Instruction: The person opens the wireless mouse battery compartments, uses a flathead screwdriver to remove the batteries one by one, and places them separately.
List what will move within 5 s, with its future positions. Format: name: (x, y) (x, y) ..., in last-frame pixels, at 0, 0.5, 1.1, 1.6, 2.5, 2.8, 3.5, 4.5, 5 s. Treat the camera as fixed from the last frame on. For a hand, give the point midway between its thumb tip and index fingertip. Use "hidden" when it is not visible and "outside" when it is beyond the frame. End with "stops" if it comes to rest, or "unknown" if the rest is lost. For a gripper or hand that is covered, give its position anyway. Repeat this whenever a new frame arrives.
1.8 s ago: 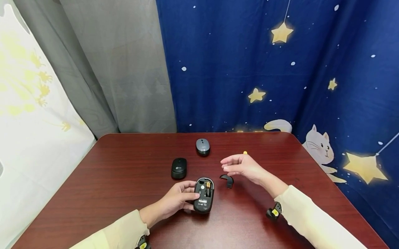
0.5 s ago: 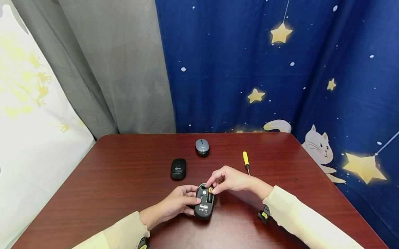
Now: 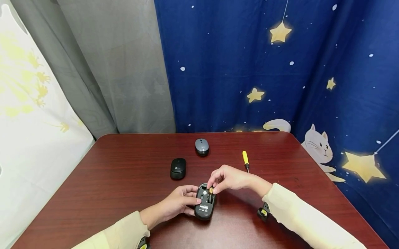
black wireless mouse: (204, 202) (205, 201) (202, 199) (197, 195) (173, 177) (158, 169) (144, 167) (137, 167) (137, 168)
black and gold battery: (210, 196) (212, 189) (221, 175) (232, 176) (240, 187) (239, 188) stops
left hand: (198, 199) (199, 198) (196, 196) (191, 192) (166, 175) (151, 168) (135, 163) (130, 164) (129, 165)
right hand: (206, 192) (208, 185) (217, 170) (227, 169) (235, 185) stops

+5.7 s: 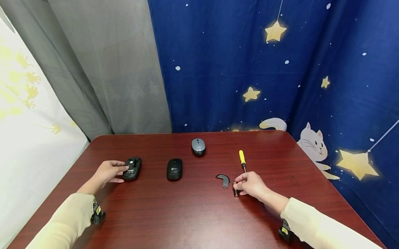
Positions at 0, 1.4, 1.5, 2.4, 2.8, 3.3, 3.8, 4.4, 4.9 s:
left hand: (123, 167) (148, 160) (153, 163) (162, 171) stops
right hand: (231, 185) (207, 159) (201, 160) (178, 171) (174, 172) (174, 172) stops

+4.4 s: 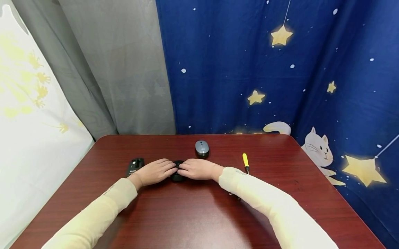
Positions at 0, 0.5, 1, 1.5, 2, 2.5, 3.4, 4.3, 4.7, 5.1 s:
black wireless mouse: (177, 171) (177, 170) (178, 168) (180, 163) (184, 165) (189, 173) (194, 186) (194, 190) stops
curved black battery cover: hidden hidden hidden hidden hidden (190, 163) (197, 174) (196, 177) stops
left hand: (169, 172) (168, 170) (169, 167) (171, 162) (175, 160) (180, 166) (189, 181) (188, 184) stops
right hand: (177, 172) (177, 170) (179, 167) (183, 161) (187, 161) (192, 164) (198, 177) (196, 177) (193, 178) (193, 179)

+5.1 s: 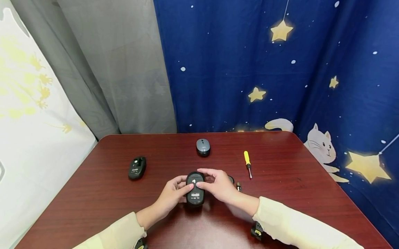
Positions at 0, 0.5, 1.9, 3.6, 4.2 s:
curved black battery cover: (198, 177) (199, 177) (206, 166) (207, 185) (207, 186)
right hand: (193, 178) (192, 179) (202, 165) (204, 185) (205, 185)

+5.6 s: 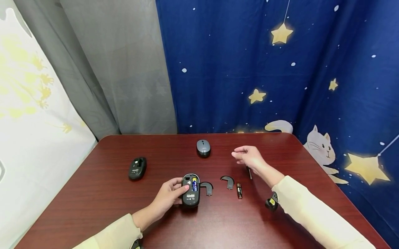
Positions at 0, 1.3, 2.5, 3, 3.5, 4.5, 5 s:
yellow-handled flathead screwdriver: (249, 171) (248, 164) (247, 157) (237, 154) (221, 158) (207, 163) (205, 167)
right hand: (230, 153) (244, 157) (241, 149) (234, 143) (219, 143) (204, 154) (200, 165)

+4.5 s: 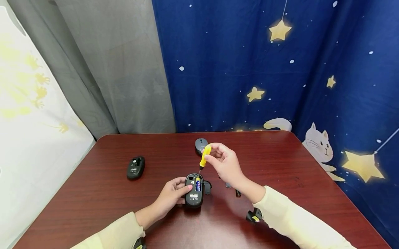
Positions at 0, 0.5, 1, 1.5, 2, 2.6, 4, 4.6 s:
black wireless mouse: (194, 191) (194, 192) (196, 196) stops
yellow-handled flathead screwdriver: (203, 163) (201, 169) (204, 164) (205, 163) (207, 165) (208, 167) (204, 164) (220, 150)
blue and yellow battery: (198, 184) (199, 185) (201, 190) (201, 193) (202, 194) (203, 193) (203, 190) (202, 190)
left hand: (188, 185) (189, 186) (190, 189) stops
right hand: (201, 153) (197, 164) (201, 152) (202, 150) (203, 155) (205, 158) (203, 153) (220, 139)

